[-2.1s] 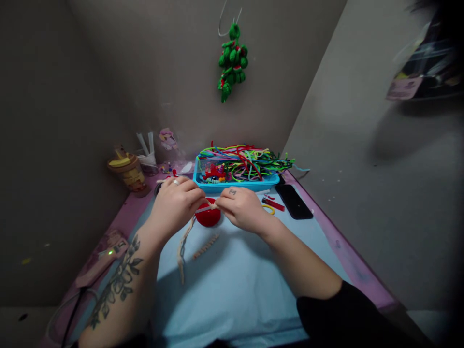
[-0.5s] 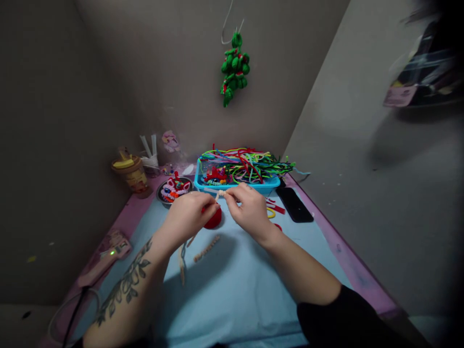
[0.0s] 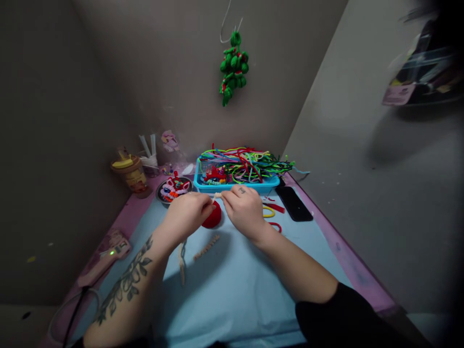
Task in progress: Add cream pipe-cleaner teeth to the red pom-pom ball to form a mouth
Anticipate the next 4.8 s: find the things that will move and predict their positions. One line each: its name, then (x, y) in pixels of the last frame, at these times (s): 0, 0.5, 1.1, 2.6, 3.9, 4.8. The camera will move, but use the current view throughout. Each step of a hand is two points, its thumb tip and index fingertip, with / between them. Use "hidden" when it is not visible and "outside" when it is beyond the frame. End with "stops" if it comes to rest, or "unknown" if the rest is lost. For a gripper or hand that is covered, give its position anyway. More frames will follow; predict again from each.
long cream pipe cleaner: (217, 195) (216, 204) (215, 214) (221, 192) (218, 197) (218, 199)
left hand: (210, 205)/(206, 211) (207, 200)/(209, 206) (207, 200)/(207, 205) (211, 205)/(210, 208) (218, 197)/(216, 201) (215, 197)/(214, 200)
right hand: (223, 196)/(223, 199) (222, 205)/(222, 208) (218, 214)/(216, 217) (229, 190)/(225, 196) (223, 195)/(220, 199) (222, 197)/(218, 199)

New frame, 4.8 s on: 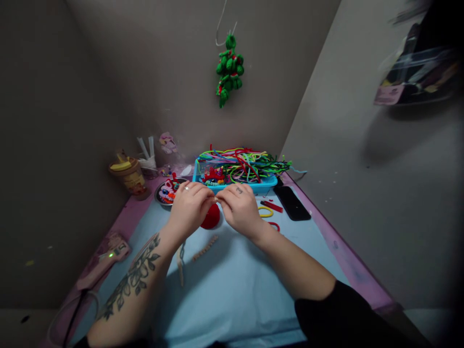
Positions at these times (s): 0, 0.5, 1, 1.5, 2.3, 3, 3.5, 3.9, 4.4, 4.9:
long cream pipe cleaner: (216, 199) (218, 187) (222, 183) (221, 183) (221, 183) (207, 197) (222, 193) (220, 196) (222, 200) (217, 198)
thin translucent white stick: hidden (211, 189) (216, 179) (215, 179) (219, 178) (206, 215) hidden hidden hidden hidden
left hand: (213, 198)/(213, 201) (206, 192)/(209, 192) (206, 193)/(207, 194) (208, 194)/(207, 199) (203, 186)/(198, 178) (212, 192)/(207, 188) (220, 204)/(221, 202) (221, 200)/(221, 199) (212, 198)/(216, 201) (215, 197)/(217, 201)
right hand: (220, 198)/(216, 200) (220, 190)/(218, 190) (226, 184)/(227, 188) (225, 184)/(226, 189) (226, 183)/(228, 189) (220, 199)/(217, 195) (225, 199)/(222, 203) (226, 200)/(221, 207) (231, 196)/(224, 200) (225, 200)/(219, 200)

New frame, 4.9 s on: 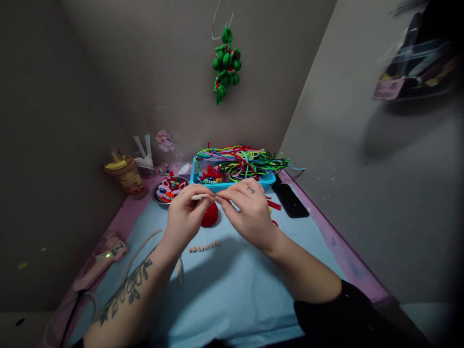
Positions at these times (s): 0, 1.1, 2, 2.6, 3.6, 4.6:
long cream pipe cleaner: (213, 197) (218, 206) (207, 188) (213, 192) (215, 187) (209, 199)
thin translucent white stick: hidden hidden (204, 180) (205, 188) (212, 193) hidden
left hand: (211, 196)/(214, 200) (214, 198)/(217, 205) (186, 174)/(182, 176) (203, 189)/(206, 189) (206, 199)/(207, 200) (203, 199)/(203, 202)
right hand: (221, 199)/(216, 199) (223, 195)/(221, 198) (208, 199)/(210, 195) (216, 194)/(213, 195) (223, 193)/(214, 186) (218, 200)/(210, 199)

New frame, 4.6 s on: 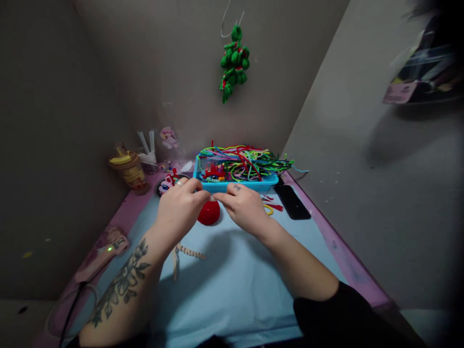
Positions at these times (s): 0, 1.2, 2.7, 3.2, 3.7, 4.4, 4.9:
long cream pipe cleaner: (212, 197) (216, 211) (216, 186) (214, 188) (215, 195) (185, 195) (196, 203)
thin translucent white stick: hidden (207, 216) hidden hidden (204, 177) (198, 207) (161, 166)
left hand: (206, 197)/(206, 200) (211, 214)/(215, 213) (212, 193)/(212, 194) (210, 192)/(209, 195) (215, 189)/(219, 191) (162, 166)/(168, 173) (172, 174)/(177, 180)
right hand: (221, 199)/(213, 197) (218, 212)/(213, 211) (228, 193)/(217, 185) (224, 192)/(214, 189) (211, 195)/(219, 194) (204, 215)/(206, 224) (202, 213)/(203, 223)

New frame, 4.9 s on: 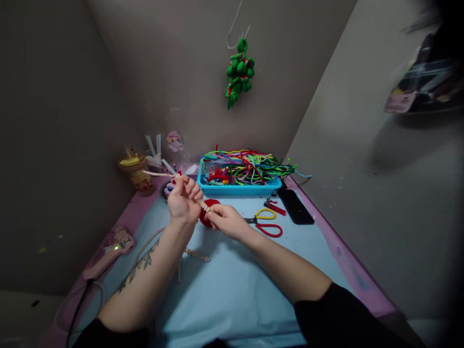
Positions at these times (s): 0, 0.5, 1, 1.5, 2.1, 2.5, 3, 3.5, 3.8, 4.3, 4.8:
long cream pipe cleaner: (202, 204) (201, 202) (208, 182) (224, 186) (221, 192) (218, 196) (214, 200) (219, 195) stops
thin translucent white stick: (170, 168) (164, 166) (179, 171) (214, 180) (212, 188) hidden hidden hidden hidden hidden hidden
left hand: (180, 176)/(185, 181) (174, 175)/(181, 182) (198, 180)/(193, 174) (212, 196)/(210, 182) (211, 199)/(213, 195) (214, 200)/(215, 199) (210, 196)/(212, 200) (212, 193)/(209, 196) (218, 197)/(214, 199) stops
right hand: (208, 215)/(208, 224) (209, 214)/(209, 223) (227, 200)/(223, 195) (228, 190)/(223, 186) (225, 194)/(219, 193) (222, 199)/(220, 200) (219, 205)/(217, 206) (224, 197)/(222, 199) (225, 196)/(223, 199) (225, 196)/(223, 198) (224, 200)/(221, 202)

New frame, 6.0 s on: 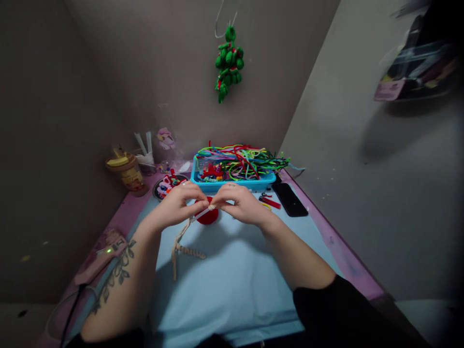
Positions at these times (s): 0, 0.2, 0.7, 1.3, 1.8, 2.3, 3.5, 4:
long cream pipe cleaner: (210, 207) (211, 206) (213, 193) (216, 187) (216, 185) (218, 184) (220, 181) (217, 184)
thin translucent white stick: (201, 214) (201, 212) (204, 197) hidden hidden hidden (209, 177) (208, 179)
left hand: (209, 204)/(207, 209) (209, 202)/(206, 209) (210, 197)/(211, 199) (211, 196)/(212, 197) (214, 194)/(213, 195) (220, 191)/(217, 191) (214, 187)/(218, 187) (207, 192)/(211, 191)
right hand: (214, 205)/(211, 209) (212, 206)/(211, 208) (215, 194)/(214, 197) (217, 187)/(217, 190) (220, 185)/(218, 188) (223, 184)/(219, 186) (225, 183)/(222, 186) (220, 186)/(218, 188)

